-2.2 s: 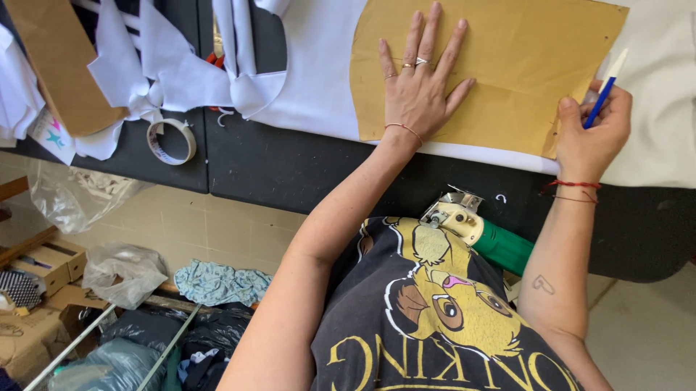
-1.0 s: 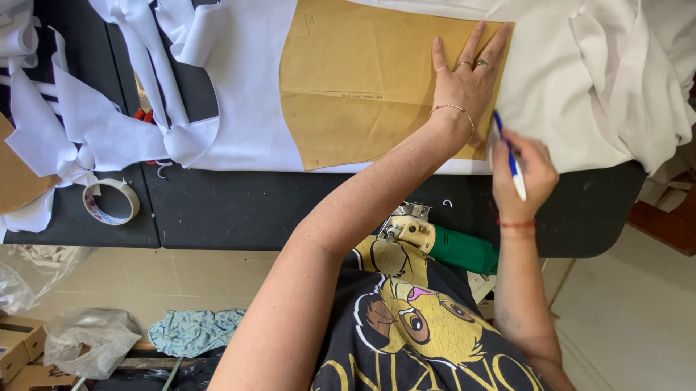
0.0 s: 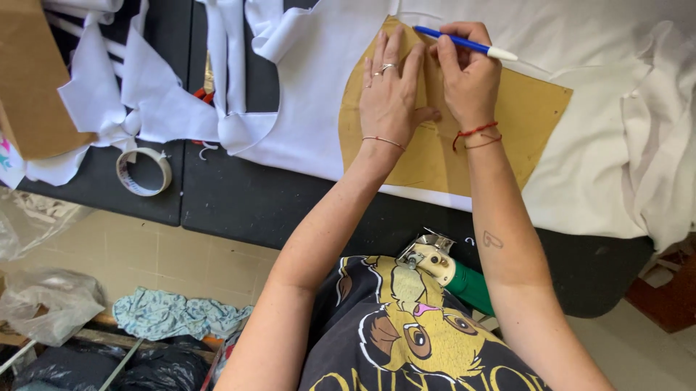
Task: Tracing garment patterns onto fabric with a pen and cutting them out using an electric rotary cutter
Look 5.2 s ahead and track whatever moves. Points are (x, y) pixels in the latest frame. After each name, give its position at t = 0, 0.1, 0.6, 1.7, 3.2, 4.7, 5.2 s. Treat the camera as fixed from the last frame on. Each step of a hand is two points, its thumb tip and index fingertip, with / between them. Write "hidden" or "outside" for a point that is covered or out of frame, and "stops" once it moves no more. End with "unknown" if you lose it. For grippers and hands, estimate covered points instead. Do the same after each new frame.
blue pen with white cap: (465, 43) (506, 61) (571, 120) (389, 28) (593, 225) (571, 254) (571, 254)
tan paper pattern: (446, 114) (446, 114) (446, 114) (446, 114) (455, 122) (129, 102) (129, 102)
green electric rotary cutter: (451, 274) (451, 274) (451, 274) (451, 274) (451, 274) (510, 291) (518, 275)
left hand: (437, 116)/(419, 41) (436, 118)/(418, 44) (422, 145)/(427, 135) (406, 173)/(417, 152) (347, 163)/(340, 133) (384, 170)/(345, 126) (491, 232)/(513, 218)
right hand: (447, 36)/(447, 34) (486, 54)/(484, 53) (537, 106)/(537, 104) (381, 35)/(383, 35) (566, 213)/(567, 217) (488, 299)/(511, 283) (498, 277)/(527, 270)

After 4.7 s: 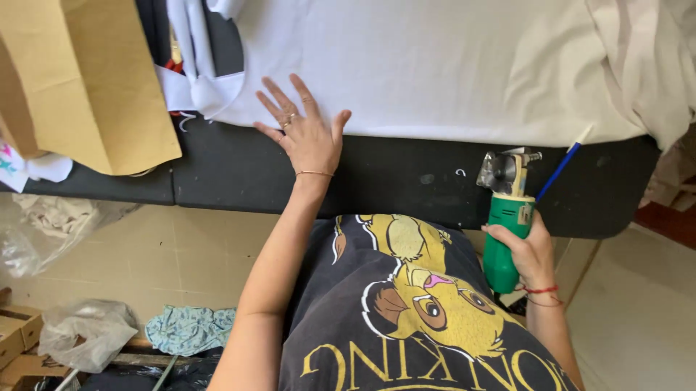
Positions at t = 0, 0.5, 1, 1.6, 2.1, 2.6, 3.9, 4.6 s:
green electric rotary cutter: (507, 217) (510, 199) (522, 162) (542, 93) (572, 38) (612, 4) outside outside
left hand: (357, 114)/(308, 73) (476, 161)/(494, 139) (475, 153)/(484, 140) (476, 147)/(482, 140) (464, 120)/(470, 112) (341, 97)/(351, 73) (336, 99)/(342, 75) (334, 69)/(335, 48)
right hand: (484, 227)/(508, 210) (487, 199)/(520, 192) (497, 164)/(529, 156) (521, 98)/(538, 92) (553, 53)/(564, 35) (610, 41)/(611, 2) outside outside

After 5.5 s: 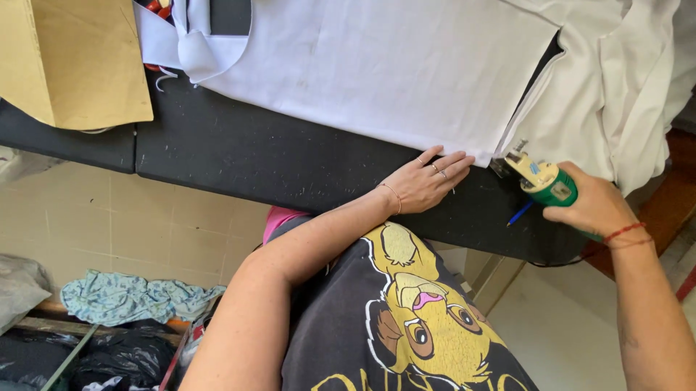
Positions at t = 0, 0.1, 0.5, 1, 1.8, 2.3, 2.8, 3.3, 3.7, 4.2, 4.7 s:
green electric rotary cutter: (547, 185) (547, 170) (547, 160) (513, 145) (419, 122) (387, 143) (356, 175) (345, 143) (334, 109) (335, 52) (362, 5)
narrow white fabric strip: hidden hidden hidden hidden (484, 158) (446, 152) (392, 143) stops
left hand: (449, 188)/(469, 167) (447, 188)/(468, 168) (447, 190)/(470, 170) (448, 189)/(471, 169) (454, 185)/(476, 169) (380, 209)/(366, 208) (280, 110)/(286, 111) (273, 91)/(275, 95) (260, 77)/(266, 85) (256, 69)/(263, 74) (253, 68)/(259, 71)
right hand: (549, 213)/(550, 170) (548, 203)/(549, 160) (548, 193)/(540, 147) (517, 180)/(511, 137) (426, 157)/(427, 115) (379, 181)/(390, 138) (314, 183)/(355, 168) (297, 140)/(343, 131) (280, 90)/(334, 96) (277, 4)/(338, 48) outside

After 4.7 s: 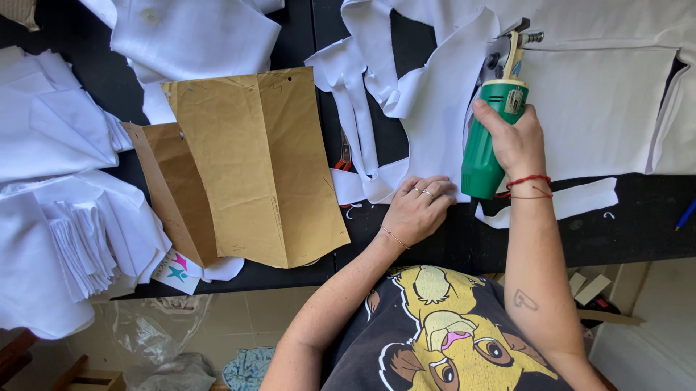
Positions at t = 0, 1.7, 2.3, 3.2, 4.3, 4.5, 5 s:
green electric rotary cutter: (498, 114) (689, 239) stops
white fabric sleeve panel: (587, 111) hidden (517, 169) (519, 177) (521, 178) (520, 176) (501, 192)
right hand: (470, 100)/(505, 111) outside (656, 217)/(593, 203) (592, 230)/(589, 223) (575, 228)/(576, 223) (581, 223)/(578, 224) (577, 230)/(578, 224)

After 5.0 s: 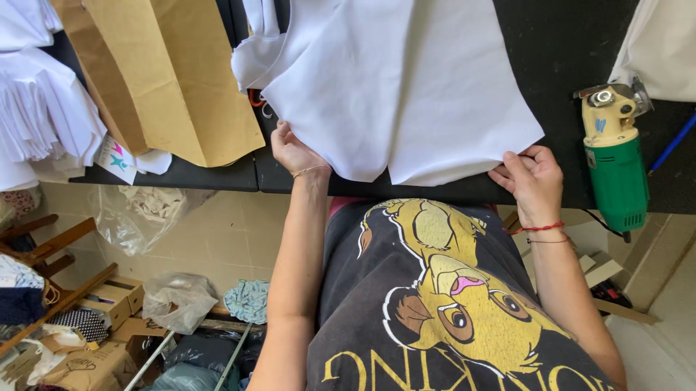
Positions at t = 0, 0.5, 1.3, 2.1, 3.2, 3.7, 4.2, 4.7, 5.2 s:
white fabric sleeve panel: (408, 92) (435, 78) (385, 56) (434, 56) (432, 63) (401, 57) (380, 105) (561, 241) (577, 228)
folded bundle of white fabric pieces: hidden hidden hidden outside (35, 6) (23, 6) outside (369, 100) (323, 96)
left hand: (288, 119)/(287, 116) (451, 146)/(450, 102) (342, 70)/(342, 25) (14, 33)/outside outside unknown
right hand: (509, 155)/(516, 151) (496, 169)/(510, 166) (443, 63)/(451, 47) (482, 102)/(501, 79) (491, 83)/(497, 86) (463, 69)/(475, 74) (497, 124)/(518, 66) (610, 248)/(639, 219) (602, 214)/(629, 190)

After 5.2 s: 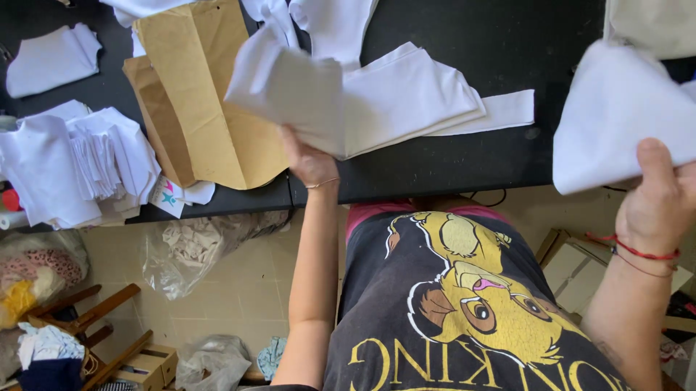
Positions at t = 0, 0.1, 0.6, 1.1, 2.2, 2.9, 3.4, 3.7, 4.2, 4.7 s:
tan paper pattern: (212, 96) (212, 96) (212, 96) (212, 96) (137, 76) outside outside outside outside outside
white fabric sleeve panel: (622, 119) (609, 71) (382, 98) (342, 96) outside hidden hidden hidden hidden hidden
folded bundle of white fabric pieces: (353, 100) (345, 111) (364, 50) (361, 65) (10, 45) hidden hidden hidden hidden hidden
left hand: (284, 128)/(285, 106) (258, 152)/(254, 131) (392, 145)/(374, 119) (343, 108)/(351, 90) (135, 36)/(119, 17) (496, 361)/(470, 361) outside outside outside outside
right hand: (648, 144)/(667, 114) (612, 110)/(633, 84) (432, 138)/(431, 142) (443, 137)/(439, 134) (299, 170)/(298, 155) outside/(492, 348) outside outside outside outside/(566, 387)

